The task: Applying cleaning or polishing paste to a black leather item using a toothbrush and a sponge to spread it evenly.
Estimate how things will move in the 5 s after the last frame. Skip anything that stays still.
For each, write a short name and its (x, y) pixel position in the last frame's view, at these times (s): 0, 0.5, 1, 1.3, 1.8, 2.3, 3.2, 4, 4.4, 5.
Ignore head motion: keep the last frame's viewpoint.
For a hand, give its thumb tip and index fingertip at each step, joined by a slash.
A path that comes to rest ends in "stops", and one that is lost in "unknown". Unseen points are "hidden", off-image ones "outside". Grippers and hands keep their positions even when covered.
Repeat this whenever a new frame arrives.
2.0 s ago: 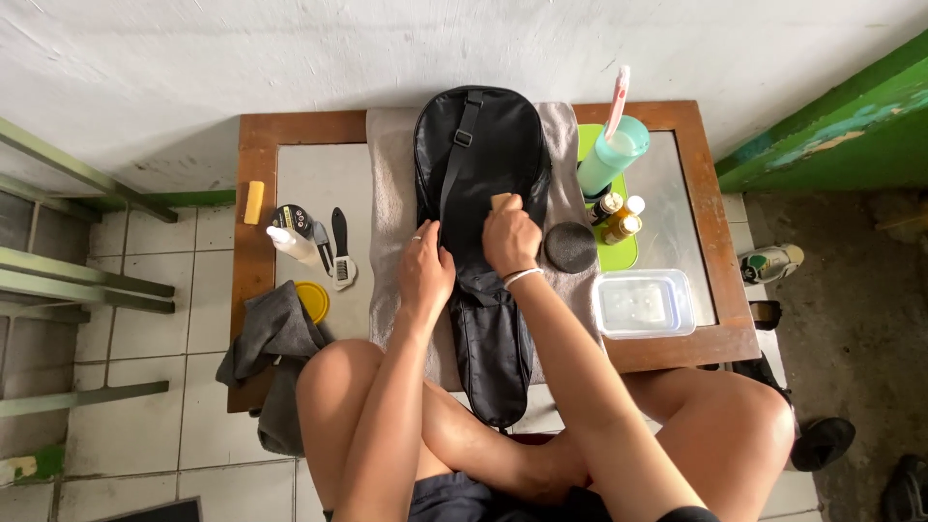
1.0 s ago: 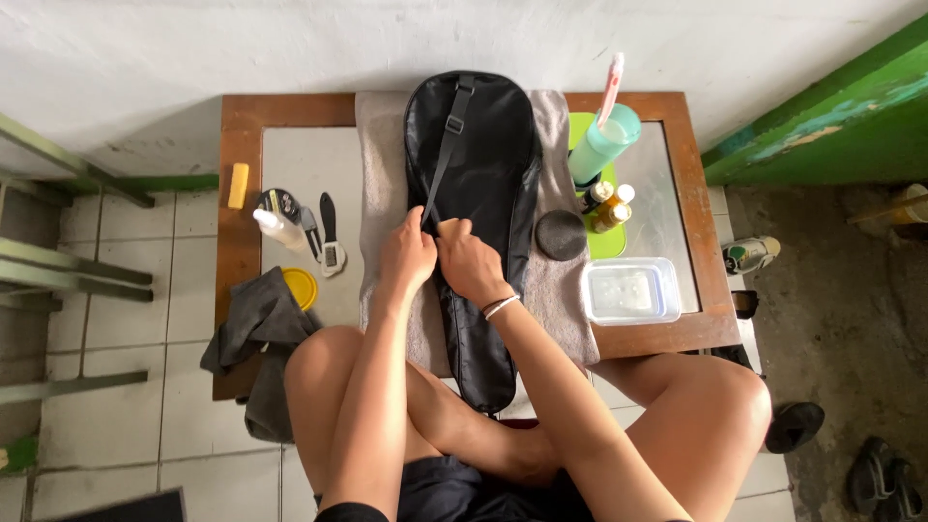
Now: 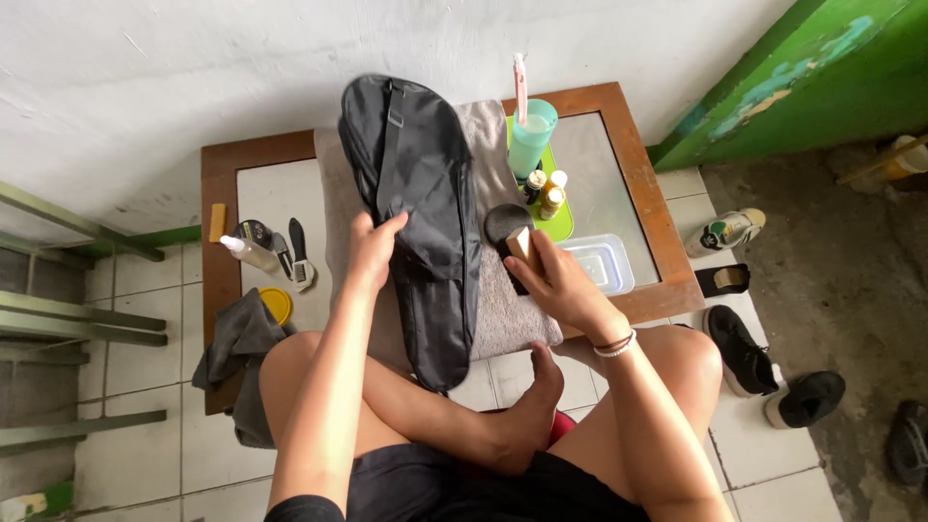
black ukulele-shaped bag: (422, 215) (392, 221) (346, 231) (388, 210) (385, 213) (388, 213) (376, 217) (384, 221) (398, 223) (405, 228)
small wooden brush: (519, 246) (553, 248) (483, 278) (480, 245) (452, 263) (398, 298) (375, 312) (455, 239) (454, 250) (416, 286)
left hand: (413, 212)/(396, 204) (375, 205)/(342, 221) (428, 232)/(428, 183) (437, 208)/(450, 139) (392, 299)/(368, 273) (380, 289)/(366, 280) (355, 278)/(351, 288) (356, 288)/(342, 276) (359, 290)/(353, 274) (386, 280)/(400, 260)
right hand: (510, 266)/(529, 264) (533, 269)/(551, 236) (473, 295)/(481, 278) (472, 256)/(488, 254) (445, 251)/(458, 271) (388, 310)/(396, 317) (384, 316)/(374, 311) (450, 250)/(464, 232) (452, 264)/(463, 240) (425, 289)/(414, 275)

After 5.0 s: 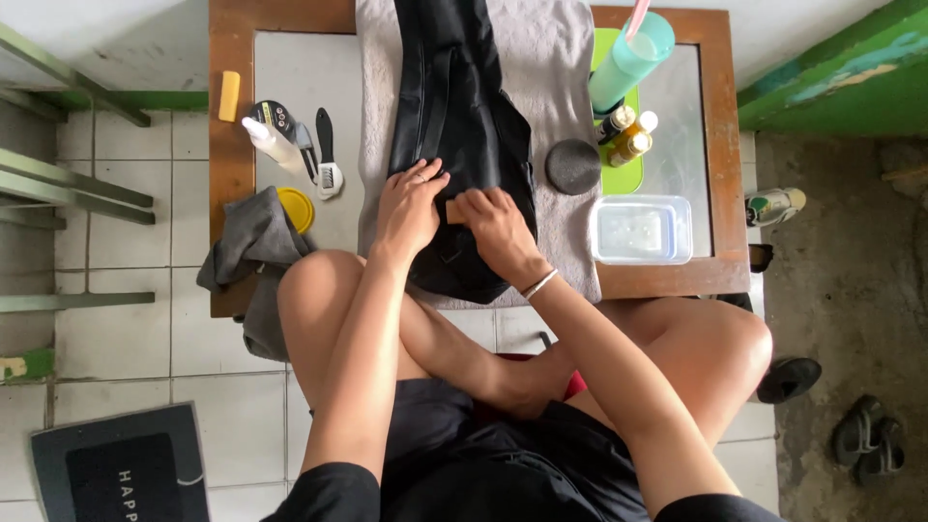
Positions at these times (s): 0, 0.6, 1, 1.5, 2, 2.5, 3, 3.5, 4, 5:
small wooden brush: (460, 212) (469, 220) (468, 266) (464, 204) (479, 268) (507, 192) (485, 271) (511, 199) (471, 263) (444, 272)
left hand: (428, 200)/(447, 179) (431, 222)/(446, 176) (433, 219)/(448, 173) (440, 250)/(446, 173) (439, 254)/(448, 172) (439, 253)/(448, 172) (440, 254)/(448, 172) (439, 254)/(448, 172) (441, 252)/(447, 173) (422, 197)/(413, 214)
right hand: (469, 218)/(460, 200) (476, 227)/(469, 212) (477, 270)/(465, 259) (476, 212)/(466, 195) (485, 284)/(479, 263) (515, 203)/(513, 178) (482, 288)/(482, 270) (515, 212)/(520, 187) (471, 278)/(466, 253) (471, 269)/(465, 266)

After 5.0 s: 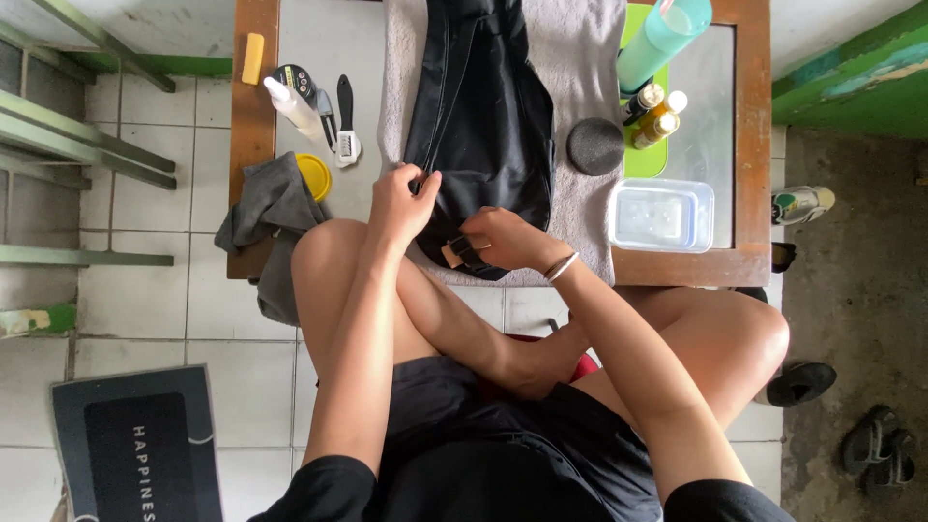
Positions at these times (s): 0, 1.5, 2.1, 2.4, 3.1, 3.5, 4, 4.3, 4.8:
small wooden brush: (457, 252) (439, 192) (430, 227) (434, 191) (451, 199) (460, 203) (491, 224) (478, 190) (492, 230)
left hand: (438, 174)/(430, 191) (429, 164)/(414, 176) (433, 163)/(418, 176) (430, 160)/(417, 177) (439, 165)/(420, 176) (437, 177)/(419, 179) (443, 187)/(418, 168) stops
right hand: (484, 250)/(478, 247) (447, 208)/(437, 193) (457, 227)/(447, 231) (445, 197)/(436, 182) (468, 223)/(464, 219) (470, 204)/(468, 204) (495, 240)/(492, 220) (483, 185)/(489, 175) (491, 252)/(505, 226)

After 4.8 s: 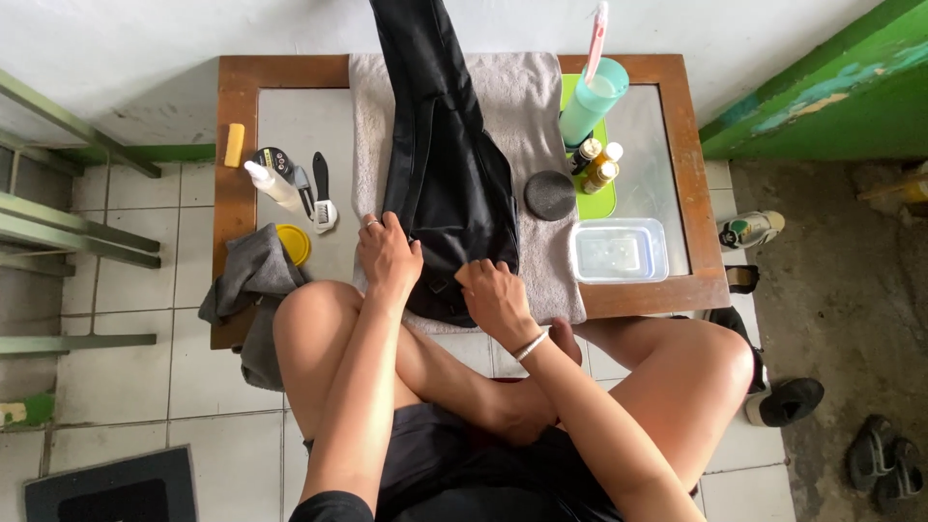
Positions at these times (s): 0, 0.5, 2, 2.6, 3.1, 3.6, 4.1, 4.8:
small wooden brush: (464, 276) (464, 234) (472, 283) (423, 281) (480, 259) (431, 264) (432, 256) (475, 241)
right hand: (465, 296)/(476, 270) (473, 239)/(467, 224) (481, 301)/(474, 280) (432, 294)/(432, 284) (488, 276)/(485, 254) (442, 275)/(431, 257) (441, 266)/(433, 251) (485, 247)/(477, 235)

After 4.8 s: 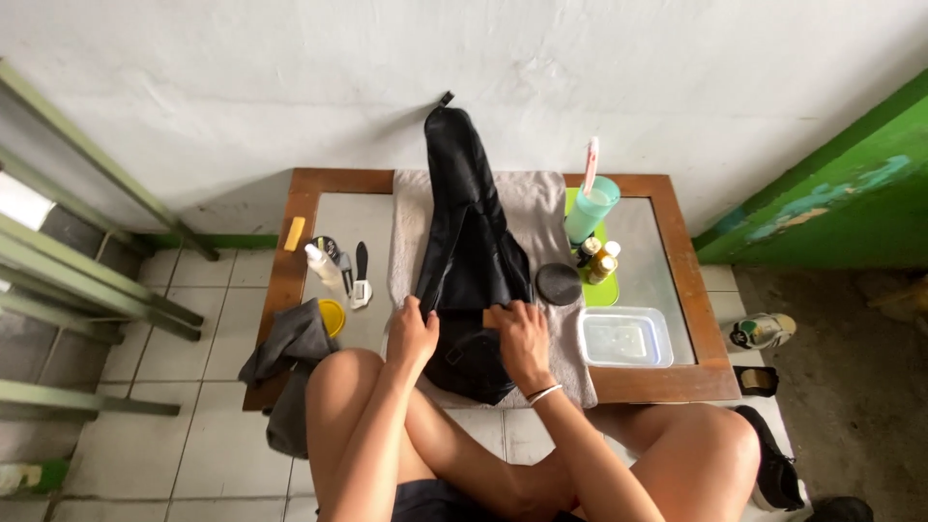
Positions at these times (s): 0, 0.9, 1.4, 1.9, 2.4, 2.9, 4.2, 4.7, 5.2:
small wooden brush: (492, 318) (497, 333) (443, 345) (511, 354) (446, 348) (506, 354) (455, 312) (474, 357) (445, 321)
left hand: (431, 314)/(419, 307) (428, 312)/(418, 309) (428, 305)/(416, 306) (421, 301)/(413, 306) (421, 295)/(414, 306) (420, 289)/(411, 304) (425, 292)/(421, 312) stops
right hand: (500, 323)/(493, 312) (503, 350)/(500, 329) (454, 356)/(437, 346) (524, 364)/(516, 354) (455, 362)/(444, 346) (516, 367)/(504, 349) (464, 326)/(460, 309) (481, 365)/(466, 352) (457, 328)/(445, 315)

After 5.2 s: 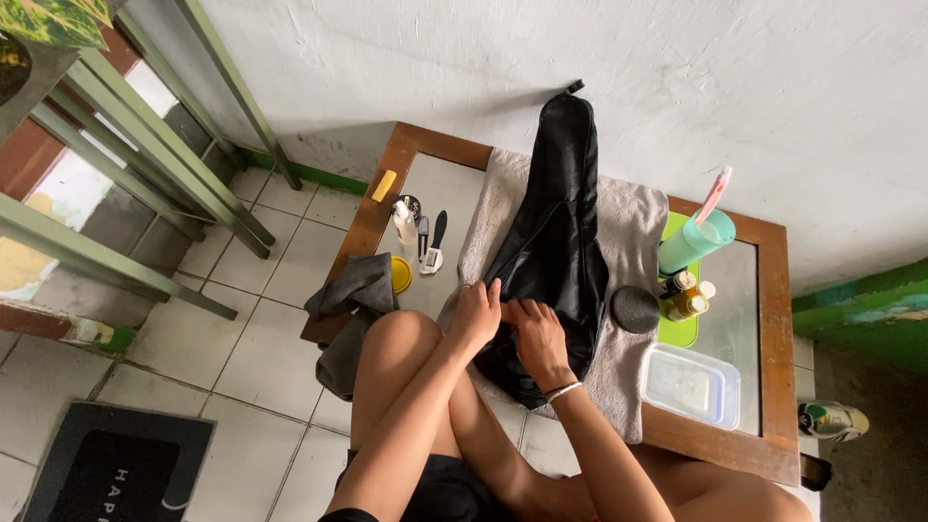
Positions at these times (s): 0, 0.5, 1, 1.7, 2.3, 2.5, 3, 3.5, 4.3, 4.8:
small wooden brush: (509, 312) (524, 355) (514, 315) (534, 354) (524, 346) (530, 366) (524, 323) (525, 360) (524, 358) (528, 330)
right hand: (519, 322)/(511, 306) (532, 365)/(520, 355) (523, 334)/(519, 317) (542, 378)/(539, 359) (533, 367)/(530, 347) (548, 382)/(541, 369) (536, 343)/(532, 323) (549, 375)/(537, 365) (547, 374)/(535, 358) (541, 348)/(536, 332)

